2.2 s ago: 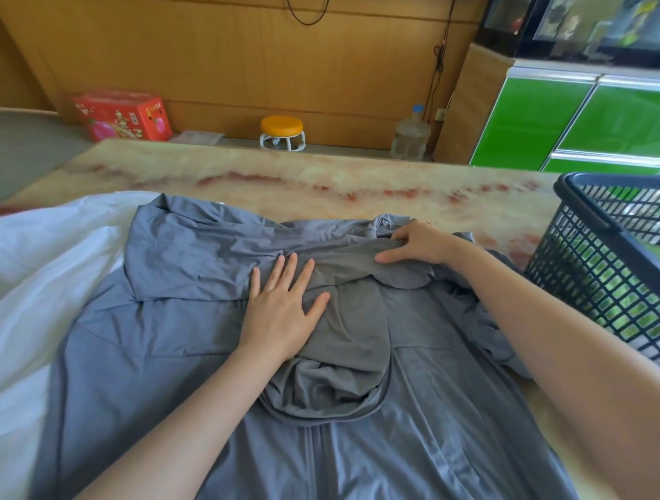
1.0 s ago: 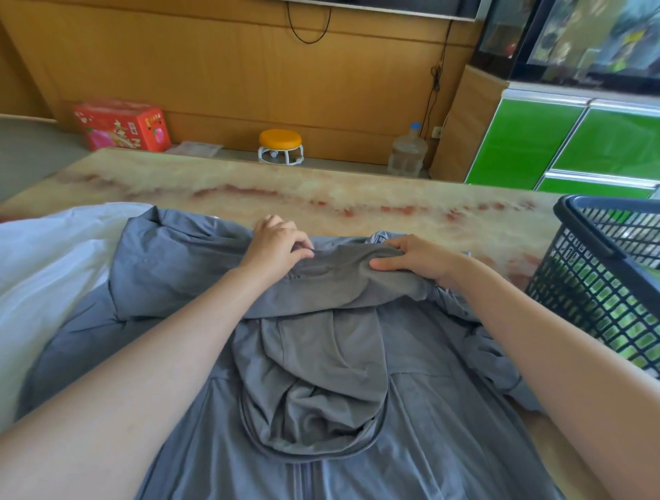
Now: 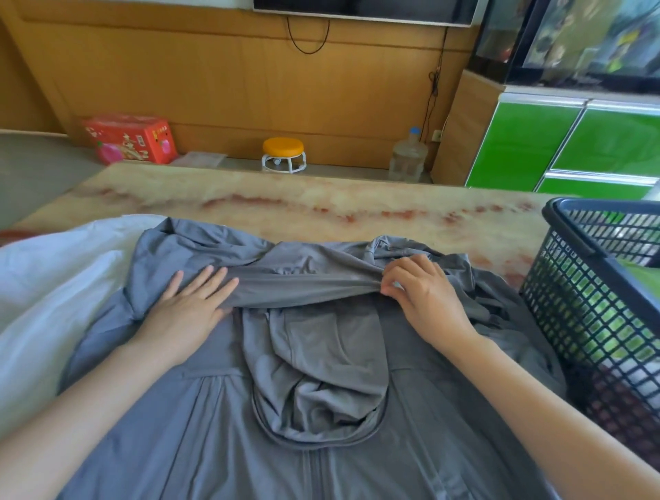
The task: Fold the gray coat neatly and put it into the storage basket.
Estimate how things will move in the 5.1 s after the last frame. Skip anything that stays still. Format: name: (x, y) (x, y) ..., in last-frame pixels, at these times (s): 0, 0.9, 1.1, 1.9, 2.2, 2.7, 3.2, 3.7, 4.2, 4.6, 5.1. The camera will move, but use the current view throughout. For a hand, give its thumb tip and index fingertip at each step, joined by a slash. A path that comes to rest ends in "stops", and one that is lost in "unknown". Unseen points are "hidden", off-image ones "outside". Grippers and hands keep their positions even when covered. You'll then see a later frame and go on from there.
gray hooded coat: (309, 366) (307, 369) (307, 369) (307, 370) (307, 372) (313, 370) (300, 371) (306, 379) stops
left hand: (230, 303)/(236, 266) (306, 315)/(302, 278) (306, 315)/(301, 277) (346, 303)/(338, 270) (355, 292)/(346, 256) (364, 291)/(356, 260) (383, 355)/(375, 315) (330, 319)/(313, 276) (359, 266)/(355, 270) (303, 262)/(295, 264) (268, 288)/(249, 302)
right hand: (386, 286)/(386, 287) (439, 248)/(449, 264) (437, 240)/(450, 253) (443, 251)/(451, 257) (430, 259)/(440, 238) (442, 319)/(447, 280) (557, 242)/(545, 237) (392, 308)/(390, 283) (453, 273)/(449, 274) (401, 263)/(398, 249) (411, 310)/(409, 305)

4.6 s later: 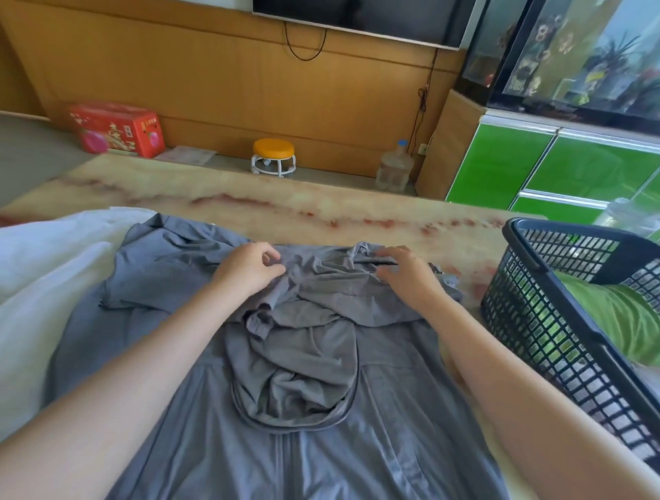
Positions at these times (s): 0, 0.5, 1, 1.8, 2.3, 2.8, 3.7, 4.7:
gray hooded coat: (284, 371) (282, 372) (284, 367) (283, 371) (294, 365) (306, 342) (334, 369) (320, 362)
left hand: (286, 263)/(279, 264) (252, 285)/(233, 298) (216, 264)/(199, 272) (209, 278)/(214, 254) (393, 244)/(395, 241) (423, 240)/(418, 244) (446, 251)/(431, 253) (435, 249)/(440, 248)
right hand: (378, 268)/(376, 255) (384, 312)/(382, 308) (386, 302)/(377, 282) (440, 290)/(417, 264) (430, 310)/(437, 297) (447, 305)/(448, 298) (445, 320)/(436, 298) (459, 313)/(449, 292)

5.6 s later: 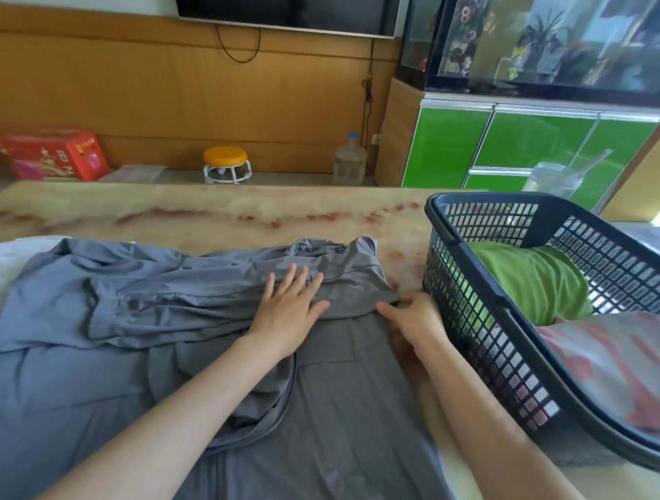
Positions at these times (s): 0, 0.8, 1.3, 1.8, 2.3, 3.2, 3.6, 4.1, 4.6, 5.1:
gray hooded coat: (211, 371) (221, 369) (221, 374) (193, 375) (188, 375) (177, 377) (228, 362) (296, 362) (286, 355) (276, 359)
left hand: (327, 297)/(320, 267) (239, 290)/(229, 260) (187, 305)/(176, 274) (75, 291)/(34, 257) (52, 287)/(19, 288) (51, 297)/(25, 301) (160, 287)/(154, 283) (282, 327)/(288, 301) (248, 366)/(251, 304) (252, 367)/(241, 308)
right hand: (378, 305)/(387, 303) (325, 276)/(336, 251) (281, 296)/(292, 264) (148, 314)/(163, 277) (116, 285)/(130, 278) (84, 246)/(90, 253) (180, 234)/(171, 236) (288, 256)/(282, 262) (271, 268)/(294, 239) (252, 278)/(262, 244)

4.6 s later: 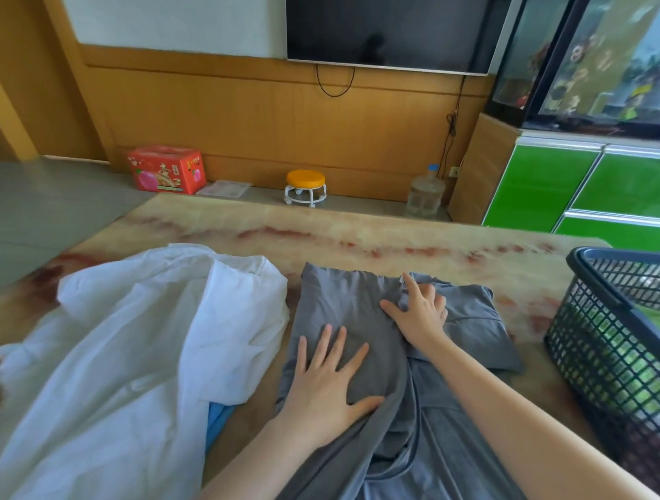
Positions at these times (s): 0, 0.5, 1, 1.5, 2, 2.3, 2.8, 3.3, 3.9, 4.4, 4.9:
gray hooded coat: (407, 392) (402, 395) (403, 416) outside outside outside outside outside outside outside outside
left hand: (390, 400)/(372, 334) (395, 401)/(366, 337) (397, 437)/(367, 366) outside outside outside outside outside outside outside outside
right hand: (383, 298)/(404, 272) (369, 306)/(376, 274) (354, 331)/(363, 295) outside/(347, 480) outside/(341, 477) outside/(407, 478) outside outside outside outside outside

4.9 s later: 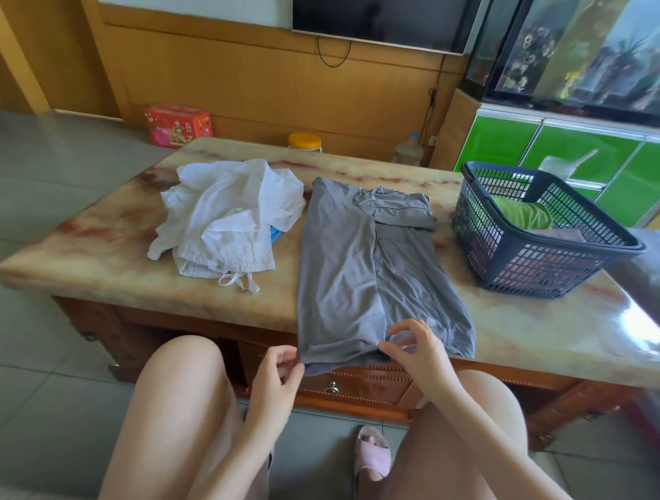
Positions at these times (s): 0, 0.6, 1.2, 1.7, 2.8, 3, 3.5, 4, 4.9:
gray hooded coat: (373, 268) (372, 268) (383, 263) (386, 264) (386, 265) (386, 266) (385, 266) (382, 264) (376, 271)
left hand: (300, 367)/(300, 353) (332, 387)/(340, 351) (349, 291)/(350, 287) (337, 284)/(338, 283) (314, 295)/(326, 289) (312, 296)/(322, 288) (320, 309)/(333, 300) (359, 356)/(369, 344) (312, 345)/(296, 322)
right hand: (379, 342)/(388, 336) (376, 359)/(390, 346) (383, 335)/(384, 326) (347, 357)/(347, 340) (314, 330)/(322, 325) (309, 324)/(320, 315) (315, 353)/(319, 355) (365, 339)/(376, 328) (372, 351)/(374, 341)

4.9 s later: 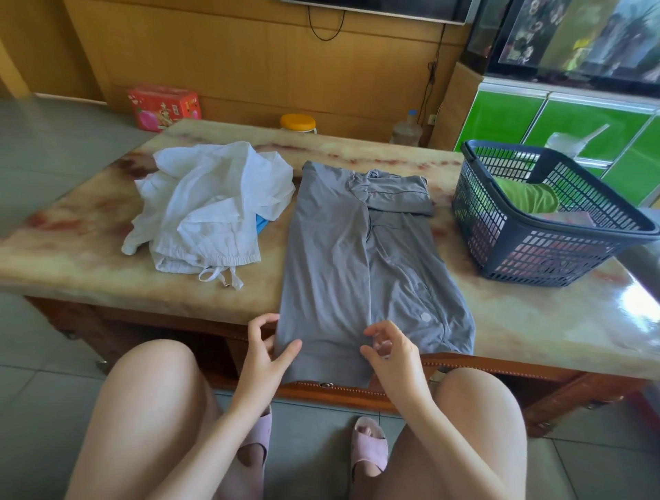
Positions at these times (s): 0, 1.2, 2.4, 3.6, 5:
gray hooded coat: (368, 263) (367, 260) (370, 263) (374, 266) (360, 240)
left hand: (299, 345)/(282, 321) (296, 292)/(295, 270) (410, 363)/(413, 337) (414, 366)/(410, 357) (437, 205)/(410, 189)
right hand: (364, 349)/(367, 339) (380, 283)/(385, 267) (461, 334)/(467, 318) (459, 359)/(479, 349) (426, 241)/(434, 243)

